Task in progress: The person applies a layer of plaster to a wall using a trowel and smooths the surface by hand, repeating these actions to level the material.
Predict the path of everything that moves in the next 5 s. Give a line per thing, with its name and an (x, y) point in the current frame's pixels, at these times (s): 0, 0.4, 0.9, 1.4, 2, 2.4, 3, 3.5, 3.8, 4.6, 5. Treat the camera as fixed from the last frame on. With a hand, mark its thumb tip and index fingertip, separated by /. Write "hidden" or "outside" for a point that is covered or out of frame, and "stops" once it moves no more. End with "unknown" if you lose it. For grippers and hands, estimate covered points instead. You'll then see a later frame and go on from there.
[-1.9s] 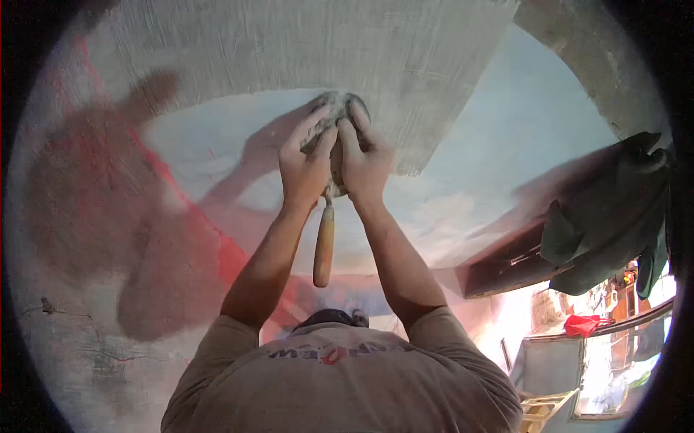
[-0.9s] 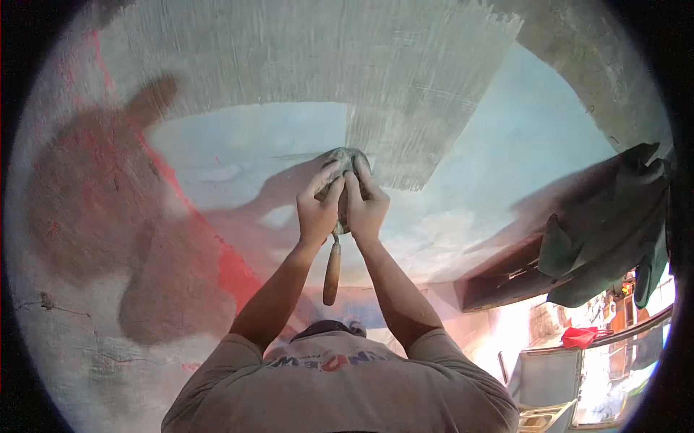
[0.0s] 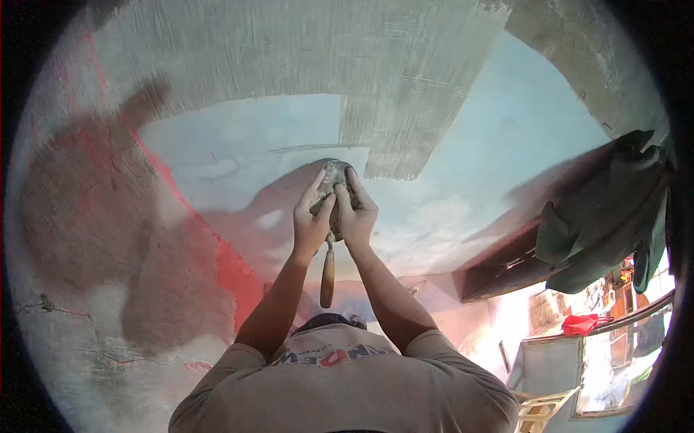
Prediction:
metal trowel with wooden handle: (334, 222) (330, 211) (333, 210) (332, 197) (332, 207) (330, 202) (333, 185) (333, 207) (339, 189) (327, 209) (327, 198)
left hand: (332, 193)/(322, 169) (327, 182)/(313, 155) (329, 178)/(315, 154) (330, 165)/(316, 140) (329, 169)/(316, 144) (328, 159)/(315, 132) (331, 157)/(318, 131) (332, 173)/(321, 149) (337, 159)/(325, 135) (324, 178)/(308, 151) (325, 171)/(311, 147)
right hand: (340, 186)/(353, 167) (338, 175)/(341, 166) (340, 173)/(341, 168) (342, 159)/(340, 159) (343, 161)/(344, 156) (342, 156)/(342, 152) (344, 148)/(345, 146) (345, 167)/(345, 167) (352, 155)/(353, 154) (335, 170)/(337, 157) (336, 164)/(337, 150)

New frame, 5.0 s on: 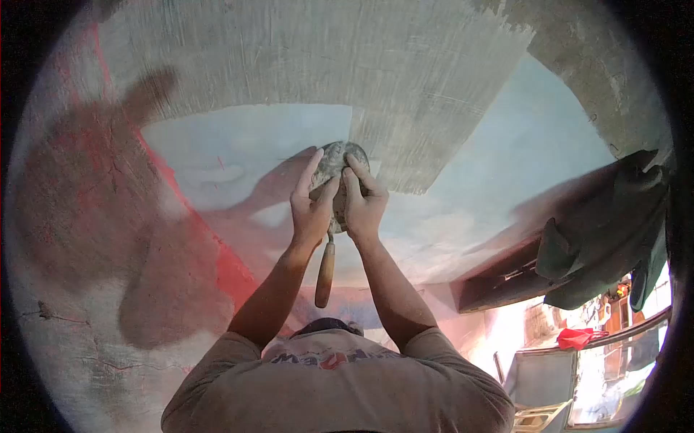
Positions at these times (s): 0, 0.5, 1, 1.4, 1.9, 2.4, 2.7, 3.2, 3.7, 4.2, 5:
metal trowel with wooden handle: (337, 211) (336, 221) (336, 206) (334, 211) (336, 209) (338, 216) (339, 208) (343, 170) (345, 201) (376, 248) (470, 318)
left hand: (337, 183)/(323, 157) (333, 188)/(321, 162) (334, 168)/(321, 141) (329, 173)/(318, 147) (334, 180)/(321, 154) (337, 185)/(325, 161) (337, 175)/(324, 150) (340, 146)/(326, 121) (342, 168)/(328, 142) (351, 212)/(347, 186) (424, 107)/(456, 80)
right hand: (348, 176)/(349, 161) (346, 181)/(348, 167) (350, 163)/(351, 147) (348, 169)/(349, 152) (346, 174)/(347, 161) (348, 180)/(349, 166) (351, 167)/(352, 153) (358, 138)/(358, 123) (357, 158)/(358, 144) (397, 216)/(396, 204) (488, 301)/(491, 294)

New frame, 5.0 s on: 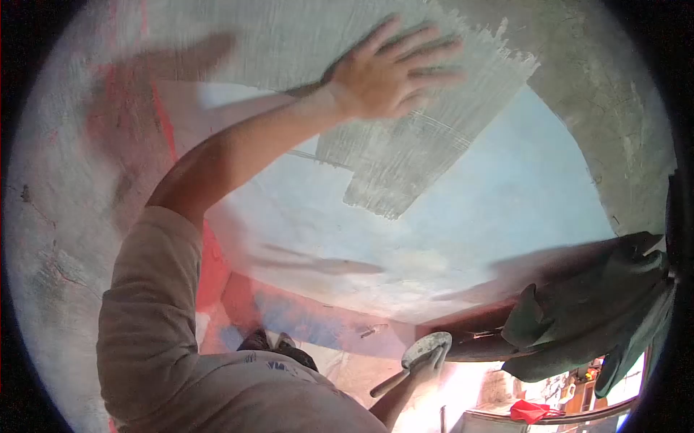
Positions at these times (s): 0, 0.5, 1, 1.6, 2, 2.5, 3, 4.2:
metal trowel with wooden handle: (416, 360) (400, 352) (342, 302) (291, 223) (297, 218) (297, 214) (293, 221) (299, 203)
left hand: (409, 126)/(444, 105) (340, 256)/(341, 250) (341, 275)/(343, 248) (296, 200)/(297, 173) (299, 194)/(300, 171) (299, 190)/(302, 173) (299, 191)/(303, 176) (303, 175)/(307, 164)
right hand: (440, 349)/(446, 343) (422, 337)/(430, 328) (357, 284)/(377, 264) (307, 194)/(325, 182) (311, 190)/(326, 176) (312, 185)/(325, 172) (313, 187)/(326, 173) (318, 170)/(330, 156)

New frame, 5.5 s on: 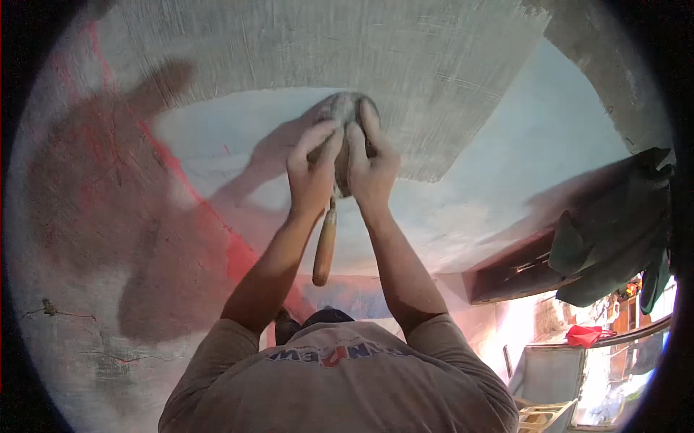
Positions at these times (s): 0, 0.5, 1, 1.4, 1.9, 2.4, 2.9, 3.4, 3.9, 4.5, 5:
metal trowel with wooden handle: (340, 175) (341, 185) (338, 198) (340, 195) (340, 209) (336, 205) (336, 206) (334, 207) (397, 166) (434, 256) (438, 258)
left hand: (337, 145)/(336, 134) (338, 155)/(338, 144) (337, 161)/(338, 151) (340, 160)/(341, 146) (340, 175)/(341, 163) (335, 174)/(336, 163) (335, 176)/(335, 164) (334, 175)/(335, 163) (343, 75)/(348, 54) (385, 181)/(413, 160) (399, 207)/(419, 191)
right hand: (355, 133)/(365, 112) (354, 144)/(364, 125) (353, 152)/(362, 133) (354, 154)/(363, 136) (354, 166)/(361, 149) (350, 166)/(359, 149) (349, 169)/(357, 153) (348, 168)/(357, 151) (434, 125)/(446, 109) (460, 221)/(468, 208) (459, 225)/(467, 212)

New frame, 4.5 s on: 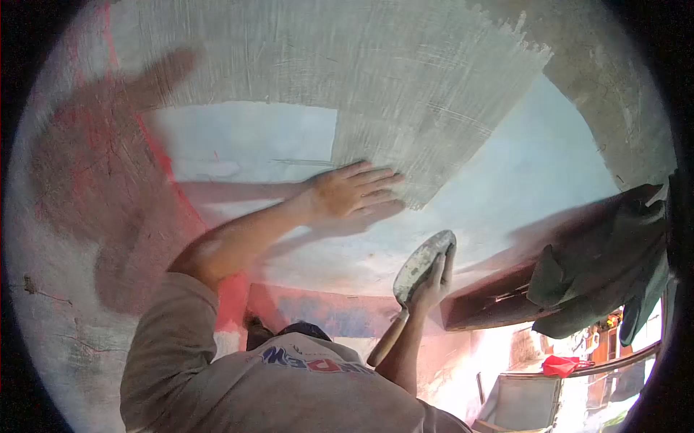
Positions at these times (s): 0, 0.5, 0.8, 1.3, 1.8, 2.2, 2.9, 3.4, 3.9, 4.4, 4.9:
metal trowel with wooden handle: (414, 289) (418, 292) (369, 280) (326, 236) (324, 236) (324, 236) (322, 235) (322, 231) (325, 210) (323, 214) (319, 238)
left hand: (374, 213)/(403, 195) (384, 238)/(406, 224) (344, 232)/(355, 219) (327, 212)/(314, 176) (325, 201)/(325, 179) (323, 203)/(324, 183) (323, 200)/(325, 183) (323, 192)/(326, 174) (329, 169)/(332, 150) (325, 173)/(331, 154) (323, 197)/(326, 183)
right hand: (443, 258)/(452, 245) (442, 261)/(451, 248) (388, 249)/(400, 232) (337, 203)/(349, 188) (336, 198)/(348, 183) (335, 198)/(348, 182) (334, 197)/(347, 179) (337, 186)/(351, 169) (340, 166)/(355, 148) (339, 167)/(355, 150) (334, 194)/(348, 177)

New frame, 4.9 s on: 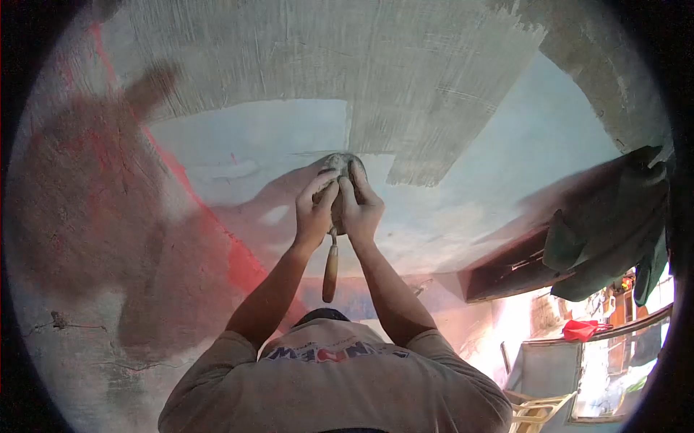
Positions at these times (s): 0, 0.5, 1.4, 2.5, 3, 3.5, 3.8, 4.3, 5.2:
metal trowel with wooden handle: (337, 216) (342, 178) (327, 221) (264, 247) (333, 219) (335, 217) (334, 217) (333, 216) (334, 204)
left hand: (336, 177)/(337, 163) (338, 154)/(342, 144) (315, 192)/(318, 184) (249, 222)/(248, 211) (326, 185)/(316, 158) (331, 186)/(325, 161) (331, 186)/(321, 159) (330, 182)/(321, 159) (330, 170)/(322, 144)
right hand: (347, 173)/(358, 156) (352, 147)/(361, 131) (357, 189)/(362, 173) (301, 196)/(286, 170) (341, 187)/(364, 165) (344, 180)/(354, 164) (343, 180)/(352, 165) (342, 177)/(351, 162) (342, 164)/(352, 148)

